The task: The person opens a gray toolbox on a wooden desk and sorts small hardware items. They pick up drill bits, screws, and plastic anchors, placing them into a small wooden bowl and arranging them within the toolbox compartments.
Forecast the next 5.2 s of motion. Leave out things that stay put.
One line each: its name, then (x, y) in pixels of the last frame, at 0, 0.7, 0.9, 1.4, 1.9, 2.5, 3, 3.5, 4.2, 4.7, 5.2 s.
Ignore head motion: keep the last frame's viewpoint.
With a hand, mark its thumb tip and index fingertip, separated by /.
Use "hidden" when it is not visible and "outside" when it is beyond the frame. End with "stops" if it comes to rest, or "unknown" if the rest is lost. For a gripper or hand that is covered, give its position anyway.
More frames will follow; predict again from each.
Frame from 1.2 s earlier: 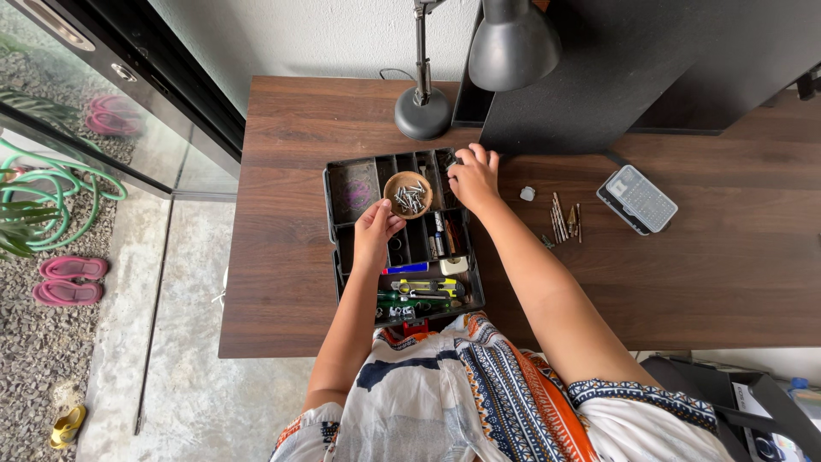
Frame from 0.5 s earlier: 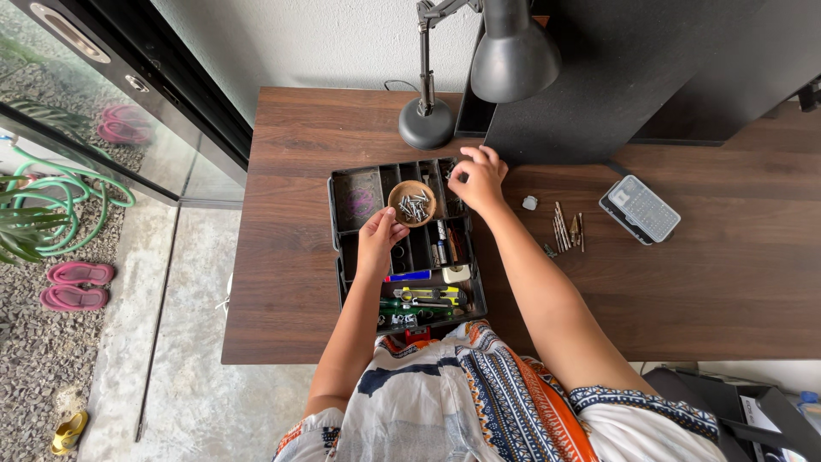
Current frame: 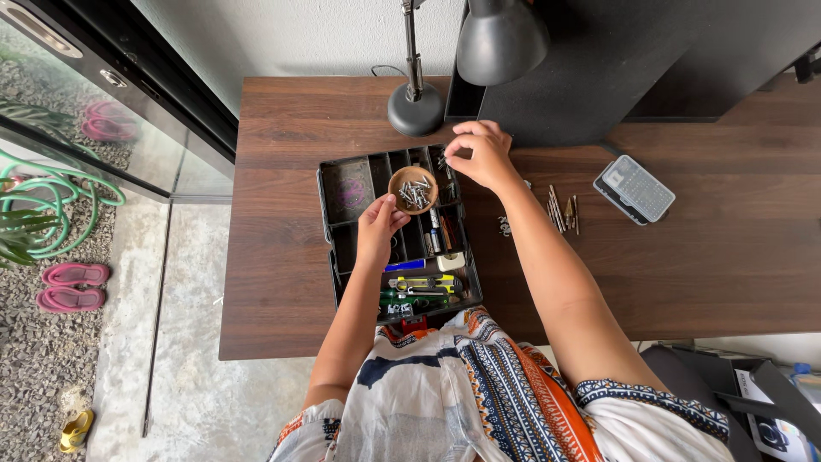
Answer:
right hand: (448, 162)/(450, 160) (446, 193)/(445, 182) (450, 189)/(447, 183) (449, 189)/(448, 180) (448, 184)/(453, 188) (450, 196)/(451, 191) (449, 184)/(453, 188) (436, 161)/(443, 164) (454, 198)/(453, 196) (449, 192)/(454, 188) (449, 193)/(455, 191)

